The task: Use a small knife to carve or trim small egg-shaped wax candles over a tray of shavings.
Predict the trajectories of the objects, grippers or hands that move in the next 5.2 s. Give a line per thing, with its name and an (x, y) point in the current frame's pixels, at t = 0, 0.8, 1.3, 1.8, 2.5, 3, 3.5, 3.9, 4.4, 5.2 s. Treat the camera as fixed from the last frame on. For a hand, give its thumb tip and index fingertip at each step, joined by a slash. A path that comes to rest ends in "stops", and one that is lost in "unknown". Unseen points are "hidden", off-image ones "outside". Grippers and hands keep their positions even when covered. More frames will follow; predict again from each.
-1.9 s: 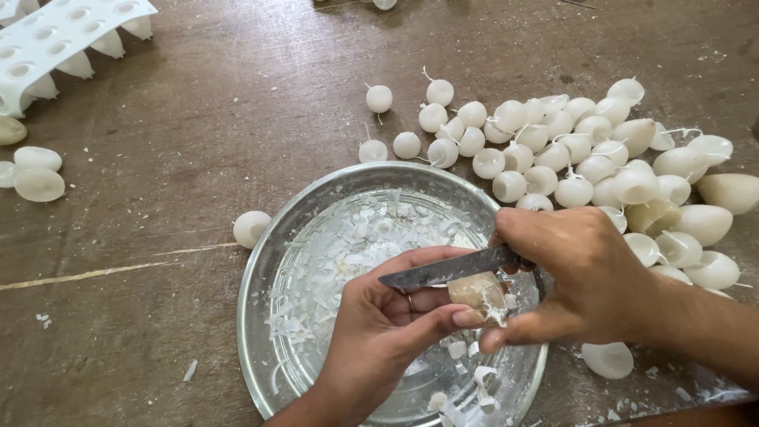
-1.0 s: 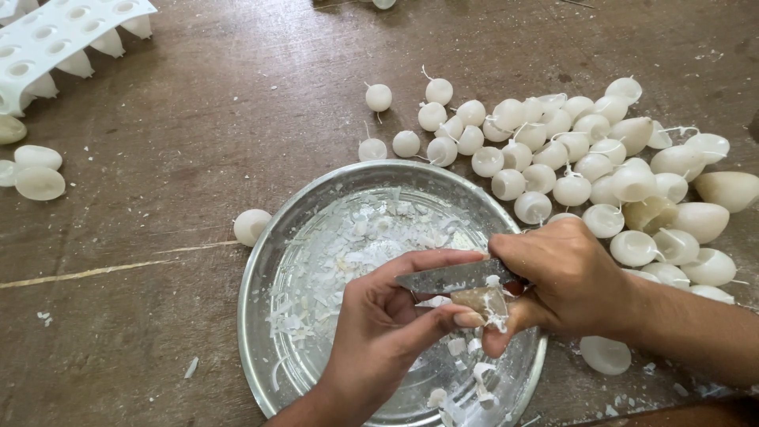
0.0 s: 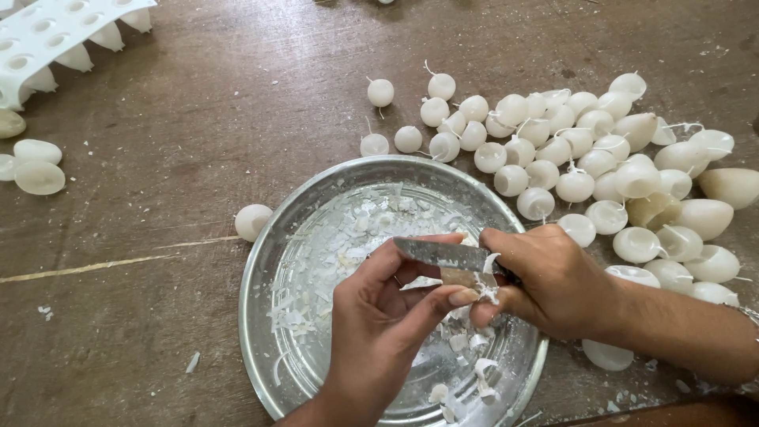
small knife with black handle: (465, 257) (454, 254) (460, 269) (462, 264) (454, 246) (451, 258) (450, 251) (443, 253) (457, 258) (461, 226)
beige egg-shaped wax candle: (466, 279) (454, 275) (453, 259) (444, 251) (460, 276) (452, 279) (440, 268) (431, 237) (425, 241) (441, 255)
left hand: (460, 294)/(459, 247) (455, 287)/(444, 242) (455, 290)/(445, 243) (445, 285)/(433, 229) (457, 301)/(442, 262) (453, 298)/(441, 249) (443, 285)/(424, 248) (431, 264)/(417, 227) (426, 260)/(416, 221) (441, 277)/(435, 237)
right hand: (482, 322)/(482, 256) (474, 317)/(478, 255) (479, 321)/(488, 273) (487, 299)/(486, 257) (480, 327)/(475, 239) (476, 320)/(469, 248) (461, 300)/(467, 259) (462, 288)/(464, 243) (486, 245)/(469, 255) (490, 241)/(483, 247)

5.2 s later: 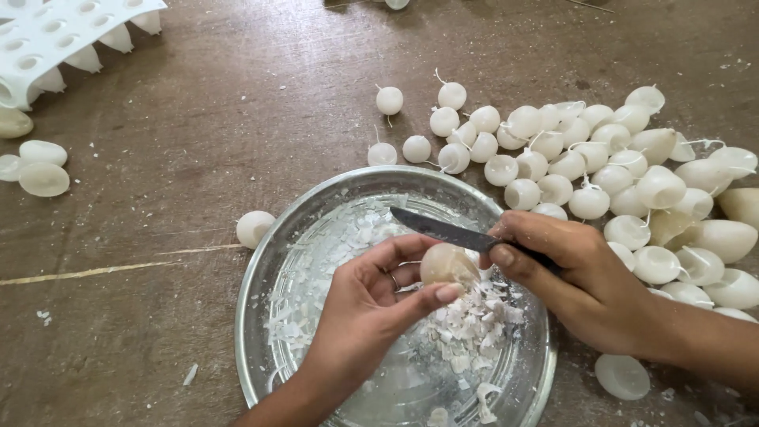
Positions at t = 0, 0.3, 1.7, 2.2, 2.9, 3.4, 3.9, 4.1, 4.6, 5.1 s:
small knife with black handle: (470, 238) (469, 270) (478, 291) (474, 295) (469, 302) (468, 272) (473, 255) (466, 263) (466, 271) (477, 286)
beige egg-shaped wax candle: (448, 268) (458, 293) (468, 314) (466, 311) (458, 288) (468, 303) (472, 288) (467, 292) (468, 297) (470, 310)
left hand: (447, 292)/(442, 248) (453, 309)/(454, 261) (464, 328)/(463, 270) (464, 322)/(464, 271) (466, 319)/(453, 270) (463, 322)/(452, 277) (467, 311)/(461, 269) (460, 309)/(458, 255) (458, 308)/(458, 294) (461, 312)/(467, 254)
right hand: (500, 256)/(492, 260) (487, 355)/(476, 282) (488, 356)/(484, 333) (492, 348)/(488, 322) (487, 335)/(483, 328) (495, 339)/(477, 275) (497, 343)/(476, 283) (493, 347)/(462, 267) (493, 353)/(472, 299) (497, 360)/(498, 310)

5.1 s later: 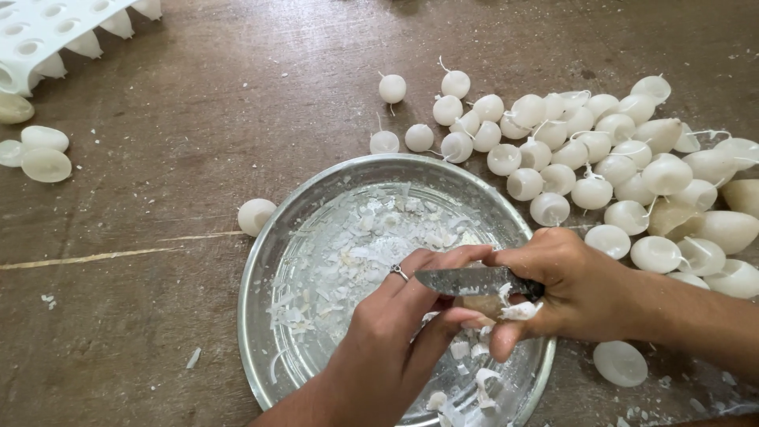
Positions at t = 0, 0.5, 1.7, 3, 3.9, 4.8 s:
small knife with black handle: (484, 281) (483, 277) (535, 349) (525, 334) (554, 321) (565, 304)
beige egg-shaped wax candle: (479, 304) (480, 300) (436, 247) (423, 241) (426, 244) (457, 271)
left hand: (470, 306)/(476, 248) (468, 297)/(482, 244) (449, 280)/(438, 224) (437, 263)/(418, 218) (441, 270)/(428, 222) (463, 299)/(444, 239)
right hand: (504, 355)/(505, 306) (500, 344)/(504, 297) (510, 318)/(528, 282) (487, 299)/(481, 265) (499, 292)/(483, 252) (495, 266)/(516, 262)

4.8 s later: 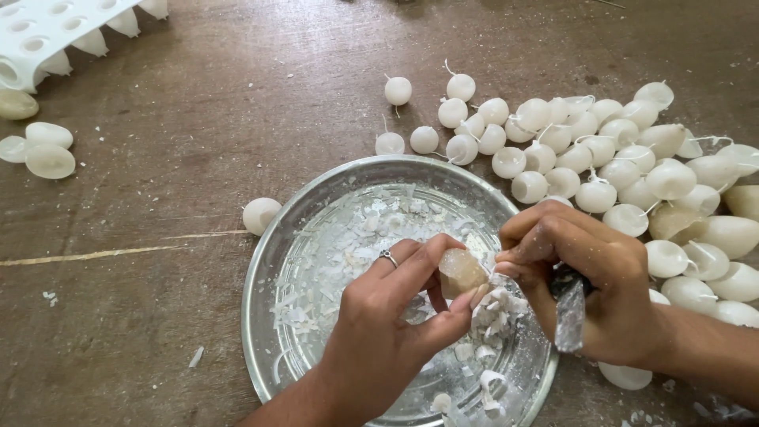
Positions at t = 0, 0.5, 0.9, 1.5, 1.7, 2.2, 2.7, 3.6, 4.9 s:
small knife with black handle: (570, 306) (558, 218) (502, 260) (534, 252) (540, 252) (497, 220) (495, 254) (490, 288) (484, 262)
beige egg-shaped wax candle: (463, 273) (449, 259) (452, 273) (477, 281) (482, 282) (474, 275) (495, 292) (489, 305) (486, 293)
left hand: (469, 300)/(450, 240) (460, 289)/(446, 230) (466, 293)/(441, 238) (488, 309)/(473, 249) (489, 308)/(477, 244) (471, 294)/(469, 238) (482, 318)/(492, 263) (475, 319)/(487, 264) (472, 305)/(463, 278)
right hand: (500, 268)/(522, 264) (517, 239)/(505, 219) (488, 295)/(481, 246) (500, 273)/(502, 248) (500, 265)/(502, 234) (517, 248)/(501, 253) (506, 345)/(472, 245) (504, 331)/(513, 317) (498, 312)/(485, 289)

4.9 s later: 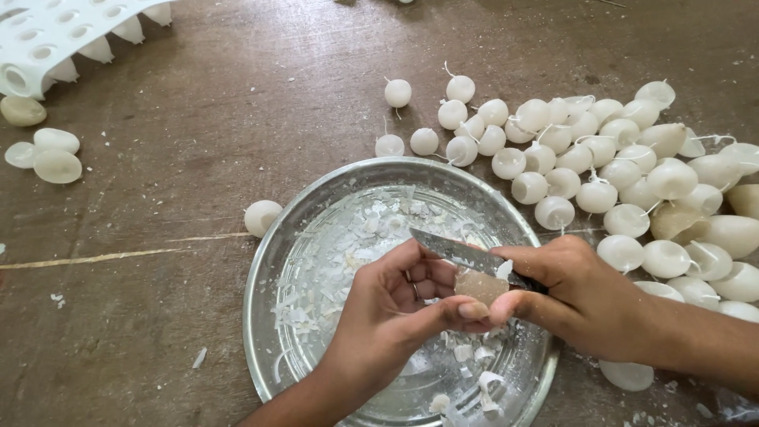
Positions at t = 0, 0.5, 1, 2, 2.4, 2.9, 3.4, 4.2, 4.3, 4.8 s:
small knife with black handle: (479, 260) (478, 253) (487, 280) (479, 288) (480, 257) (479, 254) (491, 276) (481, 274) (488, 255) (483, 260)
beige egg-shaped wax candle: (480, 289) (466, 277) (486, 315) (484, 314) (459, 281) (451, 279) (480, 304) (469, 257) (470, 274) (481, 289)
left hand: (466, 301)/(458, 275) (465, 301)/(447, 260) (487, 337)/(464, 283) (480, 308)/(479, 294) (466, 301)/(435, 264) (472, 308)/(443, 260) (483, 328)/(473, 266) (465, 297)/(471, 267) (467, 300)/(468, 256) (474, 313)/(466, 274)
right hand: (493, 309)/(481, 286) (489, 310)/(487, 263) (511, 343)/(491, 284) (501, 316)/(505, 315) (493, 298)/(493, 276) (498, 295)/(483, 258) (499, 341)/(497, 292) (487, 309)/(497, 273) (491, 312)/(500, 252) (498, 327)/(492, 251)

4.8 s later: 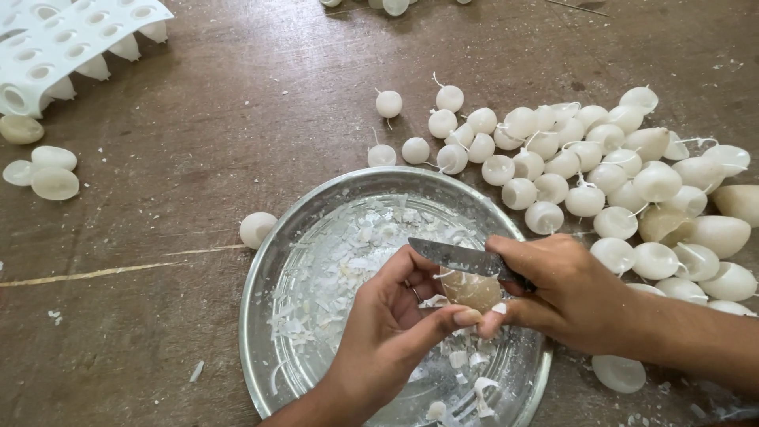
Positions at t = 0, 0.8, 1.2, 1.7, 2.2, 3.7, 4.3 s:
small knife with black handle: (474, 261) (461, 269) (473, 254) (478, 250) (469, 262) (471, 263) (467, 253)
beige egg-shaped wax candle: (472, 289) (459, 288) (453, 274) (457, 277) (467, 291) (463, 292) (460, 281)
left hand: (465, 312)/(457, 275) (457, 286)/(460, 280) (451, 287)/(450, 262) (457, 297)/(454, 262) (472, 317)/(460, 281) (468, 312)/(457, 270) (453, 290)/(448, 273)
right hand: (489, 327)/(483, 252) (473, 299)/(494, 279) (502, 272)/(487, 257) (497, 319)/(465, 219) (493, 329)/(458, 229) (493, 346)/(454, 227) (481, 298)/(451, 224)

